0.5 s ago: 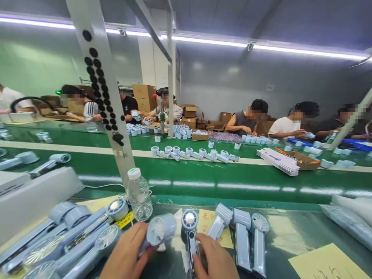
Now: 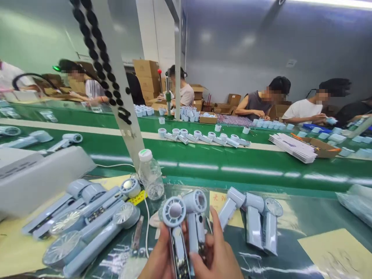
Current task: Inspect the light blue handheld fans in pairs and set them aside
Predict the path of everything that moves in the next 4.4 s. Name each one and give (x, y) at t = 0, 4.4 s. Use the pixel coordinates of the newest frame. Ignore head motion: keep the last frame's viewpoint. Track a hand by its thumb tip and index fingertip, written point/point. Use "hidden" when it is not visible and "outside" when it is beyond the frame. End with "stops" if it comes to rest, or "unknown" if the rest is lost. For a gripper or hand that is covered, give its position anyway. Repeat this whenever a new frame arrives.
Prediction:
left hand: (164, 220)/(186, 231) (161, 236)/(189, 230)

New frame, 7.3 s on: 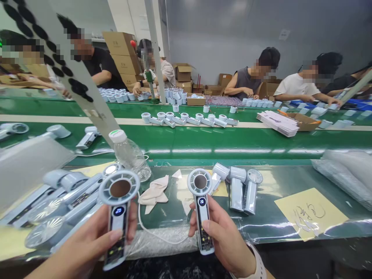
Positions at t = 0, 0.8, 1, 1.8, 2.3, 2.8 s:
light blue handheld fan: (118, 213) (176, 201) (170, 205) (182, 216) (179, 219) (185, 215)
light blue handheld fan: (202, 208) (208, 207) (206, 210) (208, 219) (213, 225) (219, 220)
left hand: (130, 228)/(135, 215) (181, 208)/(183, 198) (177, 211)/(181, 206) (178, 206)/(175, 194) (177, 220)/(188, 219) (188, 216)/(187, 198)
right hand: (203, 223)/(192, 204) (207, 214)/(197, 201) (204, 217)/(196, 206) (217, 206)/(198, 206) (224, 208)/(206, 220) (231, 206)/(216, 202)

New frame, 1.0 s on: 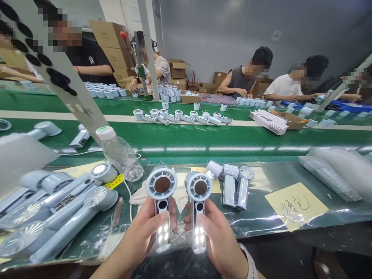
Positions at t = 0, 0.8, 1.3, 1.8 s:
light blue handheld fan: (162, 205) (175, 215) (171, 219) (178, 215)
light blue handheld fan: (199, 208) (200, 217) (206, 223) (212, 217)
left hand: (169, 211)/(173, 205) (170, 206)/(167, 194) (169, 220)/(181, 218) (180, 215)/(180, 197)
right hand: (197, 215)/(189, 205) (209, 204)/(191, 205) (216, 206)/(199, 218) (223, 203)/(209, 200)

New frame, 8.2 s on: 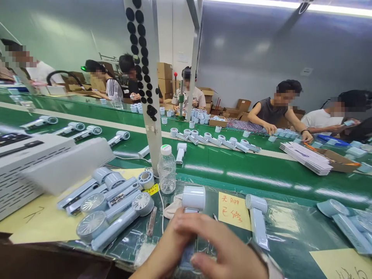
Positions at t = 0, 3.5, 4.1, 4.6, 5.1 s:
light blue handheld fan: (191, 221) (177, 225) (197, 239) (196, 215) (209, 223)
light blue handheld fan: hidden (199, 210) (209, 210) (234, 221) (231, 226)
white charging cable: (162, 217) outside outside outside outside
left hand: (198, 214)/(201, 212) (160, 228)/(190, 226) (188, 222)/(201, 202) (209, 230)/(207, 208) (218, 237)/(216, 214)
right hand: (192, 254)/(177, 223) (203, 255)/(195, 272) (216, 238)/(214, 206) (232, 233)/(223, 217) (231, 241)/(223, 216)

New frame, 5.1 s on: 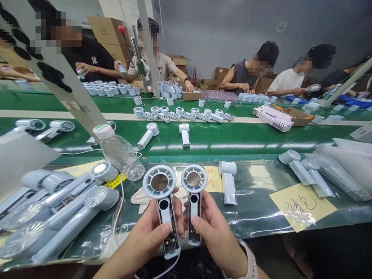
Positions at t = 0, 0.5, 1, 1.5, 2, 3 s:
light blue handheld fan: (164, 208) (161, 209) (157, 212) (162, 209) (168, 214) (173, 214)
light blue handheld fan: (194, 201) (194, 209) (194, 209) (200, 204) (197, 213) (209, 212)
white charging cable: (166, 271) (163, 273) (159, 277) (162, 274) (163, 271) (157, 277)
left hand: (170, 222)/(177, 194) (167, 215)/(176, 206) (163, 221)/(176, 206) (168, 215)/(167, 198) (162, 204)/(165, 193) (172, 207)/(176, 191)
right hand: (191, 217)/(189, 193) (192, 216)/(185, 198) (191, 216)/(184, 200) (199, 205)/(194, 198) (207, 199)/(187, 201) (218, 197)/(204, 195)

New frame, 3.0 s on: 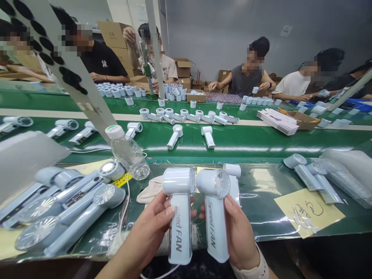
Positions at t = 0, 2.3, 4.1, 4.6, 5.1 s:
light blue handheld fan: (180, 213) (106, 228) hidden hidden hidden
light blue handheld fan: (215, 213) (313, 226) hidden hidden hidden
light blue handheld fan: (208, 136) (208, 136) (208, 136) (208, 126) (181, 149)
light blue handheld fan: (175, 136) (175, 136) (175, 136) (196, 125) (166, 165)
white charging cable: (166, 274) (183, 256) (174, 208) (131, 206) (131, 206)
left hand: (180, 206)/(181, 191) (152, 182)/(160, 168) (170, 197)/(174, 194) unknown
right hand: (224, 198)/(209, 196) (273, 227)/(263, 214) (252, 153)/(252, 148) (194, 145)/(204, 141) (173, 190)/(177, 179)

